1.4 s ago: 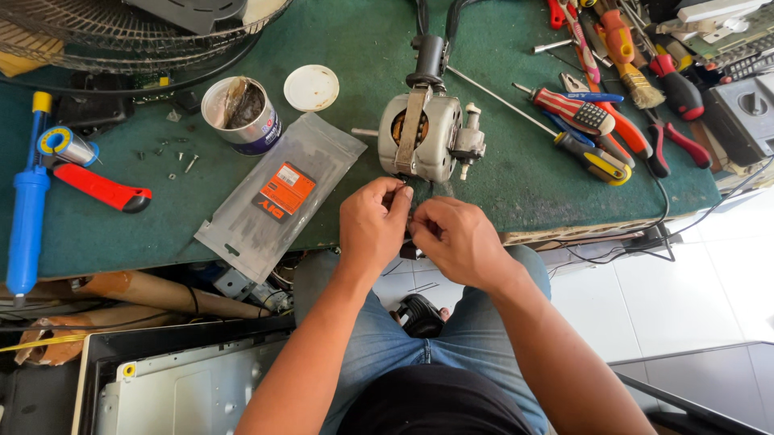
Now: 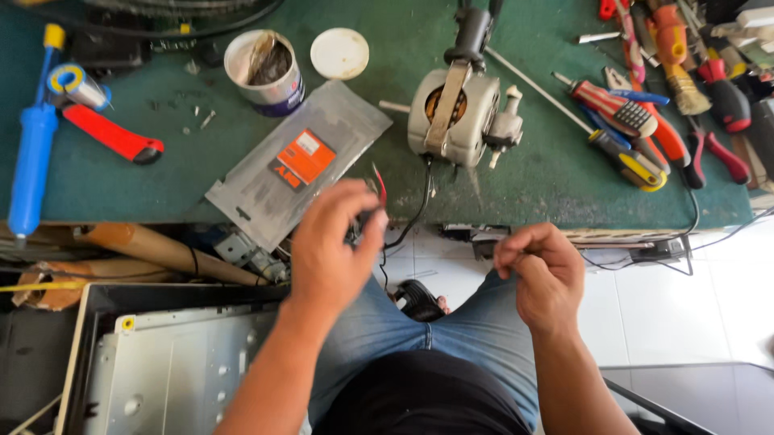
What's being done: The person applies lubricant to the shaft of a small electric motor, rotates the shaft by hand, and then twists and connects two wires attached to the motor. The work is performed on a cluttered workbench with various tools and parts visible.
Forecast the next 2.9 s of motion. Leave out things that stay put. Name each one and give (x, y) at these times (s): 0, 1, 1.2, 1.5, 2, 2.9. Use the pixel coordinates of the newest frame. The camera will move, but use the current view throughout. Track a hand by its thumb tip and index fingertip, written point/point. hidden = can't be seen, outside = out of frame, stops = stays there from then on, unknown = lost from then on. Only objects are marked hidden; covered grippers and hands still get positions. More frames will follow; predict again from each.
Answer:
small black capacitor with red wires: (368, 219) hidden hidden hidden hidden (371, 179)
left hand: (385, 214)/(379, 202) (440, 179)/(444, 175) (441, 172)/(442, 170) (440, 171)/(442, 170) (433, 167)/(435, 168) (278, 213)/(270, 197)
right hand: (507, 257)/(510, 245) (453, 189)/(452, 188) (458, 188)/(452, 191) (463, 191)/(457, 192) (481, 196)/(469, 201) (470, 294)/(471, 286)

